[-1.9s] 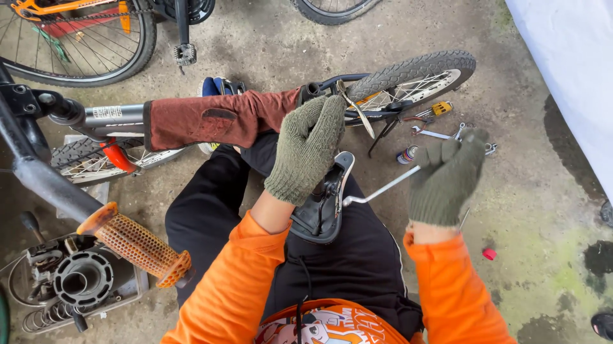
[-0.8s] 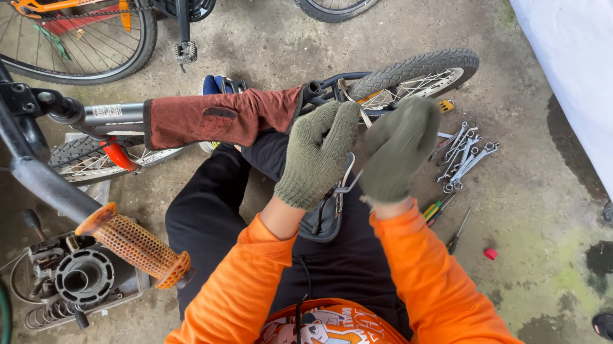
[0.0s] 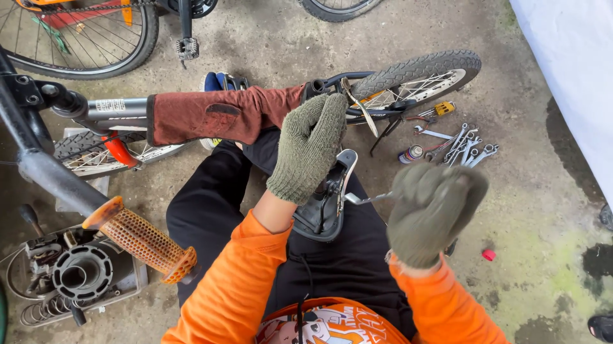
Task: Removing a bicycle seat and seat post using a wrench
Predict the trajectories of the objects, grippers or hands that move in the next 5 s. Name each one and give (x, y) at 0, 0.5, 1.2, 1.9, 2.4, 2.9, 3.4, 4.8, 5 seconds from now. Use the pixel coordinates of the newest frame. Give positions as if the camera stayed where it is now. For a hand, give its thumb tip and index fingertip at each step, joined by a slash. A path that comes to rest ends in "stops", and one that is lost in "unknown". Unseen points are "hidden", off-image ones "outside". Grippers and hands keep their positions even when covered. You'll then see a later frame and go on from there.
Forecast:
black bicycle seat with metal seat post: (322, 194) (322, 195) (323, 197) (318, 193) (313, 192) (307, 190) (305, 186) stops
long silver offset ring wrench: (387, 196) (388, 165) (347, 194) (387, 225) (345, 160) (349, 165) (349, 163) (362, 149) (354, 144)
left hand: (340, 101)/(346, 116) (345, 107)/(350, 127) (351, 102)/(351, 135) (321, 120)/(326, 132) (279, 115)/(308, 122) (278, 134)/(292, 140) (296, 140)/(303, 145) (309, 195)/(284, 143) (316, 194)/(289, 140)
right hand: (457, 179)/(440, 181) (432, 132)/(430, 143) (376, 172)/(363, 185) (365, 217)/(358, 209) (326, 164)/(340, 157) (335, 164)/(353, 155) (334, 166)/(348, 156) (274, 110)/(289, 89) (267, 106)/(289, 88)

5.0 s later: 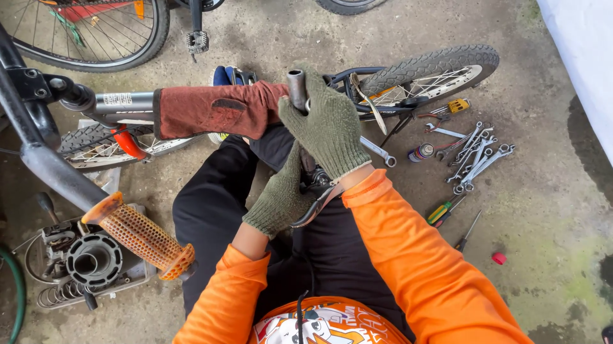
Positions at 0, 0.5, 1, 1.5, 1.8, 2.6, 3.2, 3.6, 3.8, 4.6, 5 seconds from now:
black bicycle seat with metal seat post: (314, 180) (315, 178) (326, 184) (328, 186) (327, 186) (327, 186) (325, 184) (326, 184) (328, 183) (338, 182) (341, 181)
long silver offset ring wrench: (365, 142) (330, 108) (417, 147) (389, 162) (389, 162) (389, 163) (384, 155) (387, 150) (388, 151) (338, 234) (353, 228)
left hand: (324, 192)/(299, 136) (324, 189)/(301, 131) (332, 188)/(304, 148) (343, 191)/(319, 162) (338, 193)/(322, 164) (342, 195)/(326, 166) (342, 190)/(323, 166) (343, 190)/(325, 169) (342, 193)/(324, 160) (339, 191)/(329, 147) (341, 195)/(331, 151)
right hand: (278, 101)/(300, 83) (302, 102)/(316, 95) (468, 81)/(469, 72) (433, 120)/(430, 123) (435, 125)/(434, 127) (422, 133)/(430, 138) (418, 124)/(411, 124) (389, 128)/(418, 106) (388, 130)/(428, 99) (316, 281)/(301, 263) (337, 283)/(324, 266)

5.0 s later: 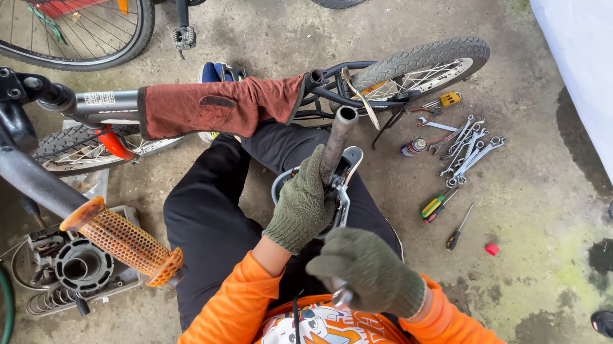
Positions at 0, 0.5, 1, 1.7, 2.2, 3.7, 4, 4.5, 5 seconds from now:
black bicycle seat with metal seat post: (330, 179) (327, 183) (329, 184) (327, 172) (329, 175) (318, 187) (318, 190) (316, 193) (313, 196)
long silver offset ring wrench: (342, 227) (345, 241) (346, 252) (351, 235) (386, 206) (374, 166) (374, 169) (366, 169) (363, 169)
left hand: (331, 193)/(319, 149) (334, 201)/(326, 163) (337, 190)/(327, 171) (335, 173)/(324, 163) (343, 163)/(333, 163) (338, 205)/(324, 174) (329, 209)/(327, 184) (336, 205)/(336, 189) (328, 215)/(328, 201)
right hand: (328, 283)/(314, 267) (323, 293)/(308, 277) (328, 309)/(306, 291) (328, 288)/(307, 274) (393, 212)/(394, 200) (348, 160)/(361, 158) (345, 162)/(354, 161) (341, 154)/(347, 160) (343, 155)/(346, 162)

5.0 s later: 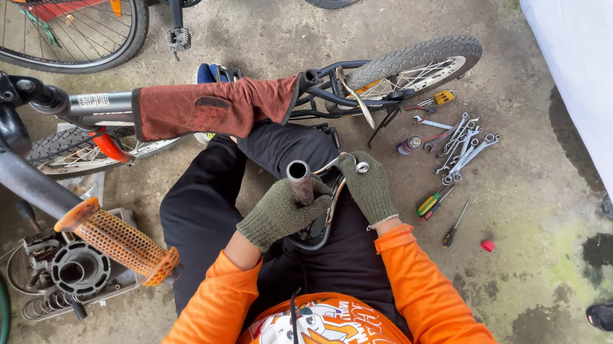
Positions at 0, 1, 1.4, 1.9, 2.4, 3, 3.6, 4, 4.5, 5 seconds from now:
black bicycle seat with metal seat post: (312, 196) (315, 186) (314, 184) (314, 183) (315, 183) (321, 179) (322, 179) (332, 178) (324, 176) (324, 178)
long silver offset ring wrench: (362, 168) (372, 170) (431, 179) (375, 184) (378, 179) (373, 174) (314, 242) (322, 244) (388, 197) (386, 176)
left hand: (328, 214)/(328, 200) (320, 183)/(316, 173) (313, 185)/(314, 169) (313, 183)/(315, 169) (317, 181)/(317, 168) (325, 181)/(319, 172) (326, 182)/(317, 170) (344, 182)/(328, 173) (329, 171)/(317, 149) (329, 181)/(319, 171)
right hand: (341, 155)/(345, 162) (355, 155)/(359, 161) (479, 144)/(464, 144) (436, 152)/(413, 154) (437, 149)/(418, 150) (405, 144)/(402, 151) (275, 294)/(282, 283) (287, 295)/(290, 283) (409, 176)/(403, 197) (427, 139)/(422, 142)

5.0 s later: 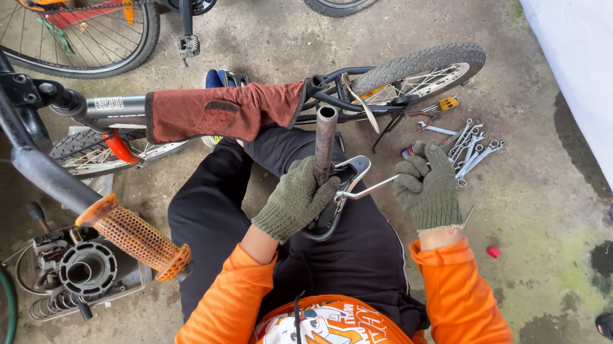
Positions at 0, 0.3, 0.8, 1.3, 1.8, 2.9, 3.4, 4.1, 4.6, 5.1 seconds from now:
black bicycle seat with metal seat post: (329, 182) (328, 182) (328, 183) (329, 178) (328, 178) (317, 188) stops
long silver offset ring wrench: (389, 181) (387, 177) (388, 178) (317, 238) (369, 236) (371, 171) (369, 171) (372, 172) (381, 176) (413, 200)
left hand: (333, 184)/(324, 175) (333, 185)/(324, 178) (334, 185)/(325, 170) (332, 181)/(322, 171) (330, 180)/(323, 169) (324, 195)/(316, 177) (323, 194)/(314, 179) (320, 199)/(317, 186) (318, 197)/(316, 186) (319, 199)/(321, 177)
right hand: (430, 144)/(425, 147) (422, 143)/(420, 147) (367, 164)/(364, 154) (280, 288)/(276, 276) (361, 270)/(361, 273) (356, 165)/(357, 161) (351, 164)/(358, 157) (355, 166)/(358, 162) (357, 162)/(369, 148) (467, 166)/(444, 160)

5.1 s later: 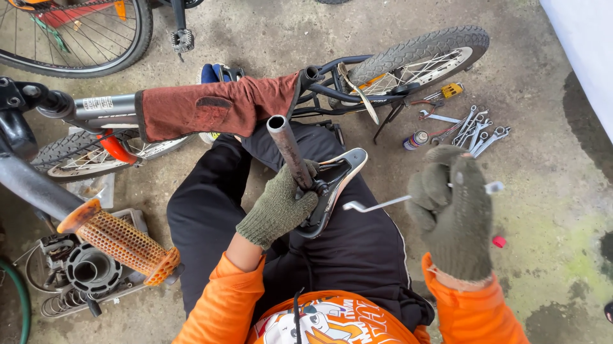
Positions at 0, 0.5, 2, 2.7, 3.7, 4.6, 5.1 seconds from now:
long silver offset ring wrench: (408, 198) (394, 188) (406, 193) (403, 171) (368, 181) (293, 245) (384, 181)
left hand: (315, 198)/(317, 176) (306, 192)/(317, 173) (308, 185)/(310, 175) (316, 180)/(315, 166) (310, 190)/(316, 165) stops
right hand: (463, 162)/(439, 156) (444, 150)/(421, 150) (442, 152)/(426, 146) (376, 164)/(385, 141) (386, 146)/(375, 135) (260, 234)/(258, 220) (410, 137)/(396, 139)

